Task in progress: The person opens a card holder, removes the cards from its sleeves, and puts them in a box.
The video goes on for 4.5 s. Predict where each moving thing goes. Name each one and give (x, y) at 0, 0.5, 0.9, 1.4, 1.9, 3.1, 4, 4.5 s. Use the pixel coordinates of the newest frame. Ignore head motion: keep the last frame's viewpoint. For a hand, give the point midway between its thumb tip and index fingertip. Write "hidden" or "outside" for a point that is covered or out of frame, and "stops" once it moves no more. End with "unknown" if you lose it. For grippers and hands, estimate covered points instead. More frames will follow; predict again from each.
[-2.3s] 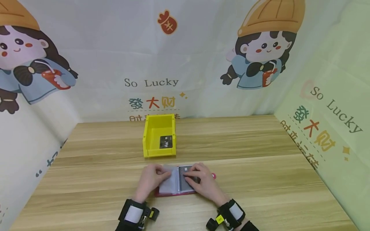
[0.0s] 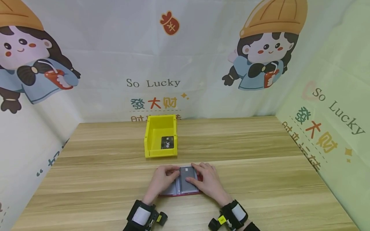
plain black chip card: (188, 179) (188, 179) (187, 179) (186, 179) (185, 179) (172, 180) (166, 155) (164, 145)
left hand: (176, 167) (177, 169) (176, 169) (176, 169) (174, 170) (164, 170) (158, 147) (156, 139)

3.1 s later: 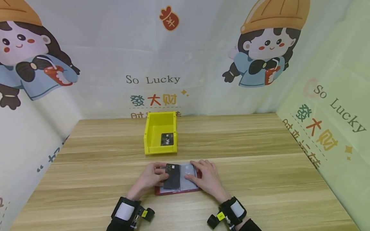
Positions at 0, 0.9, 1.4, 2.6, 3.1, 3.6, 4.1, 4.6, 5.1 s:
plain black chip card: (172, 176) (165, 152) (164, 142) (168, 138) stops
left hand: (164, 167) (157, 145) (156, 136) (163, 137) (164, 142) (165, 140) (176, 166) (175, 171) (174, 171)

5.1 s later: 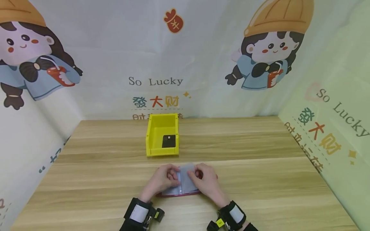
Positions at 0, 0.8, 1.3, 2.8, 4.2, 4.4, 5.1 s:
left hand: (176, 173) (173, 164) (169, 169) (175, 170) stops
right hand: (187, 170) (180, 174) (175, 179) (188, 170) stops

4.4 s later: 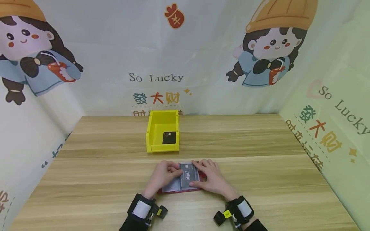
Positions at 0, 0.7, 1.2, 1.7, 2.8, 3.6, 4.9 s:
black VIP card: (187, 176) (186, 176) (184, 175) (181, 176) (171, 173) (165, 151) (167, 136)
left hand: (177, 166) (176, 165) (174, 165) (172, 167) (163, 163) (157, 144) (163, 133)

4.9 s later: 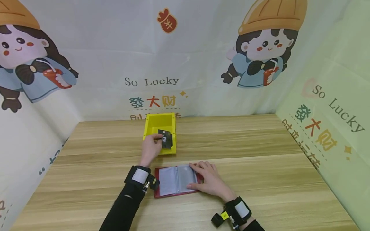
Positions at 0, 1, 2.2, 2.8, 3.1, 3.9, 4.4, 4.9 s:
left hand: (159, 136) (165, 142) (174, 170) (174, 172) (174, 172) (172, 167) (168, 165) (166, 167)
right hand: (184, 170) (184, 170) (182, 167) (181, 167) (181, 166) (184, 171) (176, 174) (177, 175)

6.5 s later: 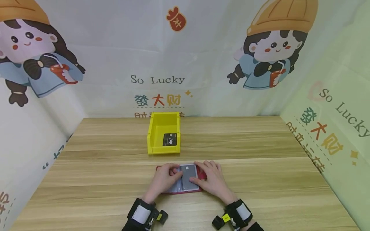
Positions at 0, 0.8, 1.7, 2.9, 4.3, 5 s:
plain black chip card: (189, 177) (189, 177) (188, 177) (187, 176) (182, 176) (181, 177)

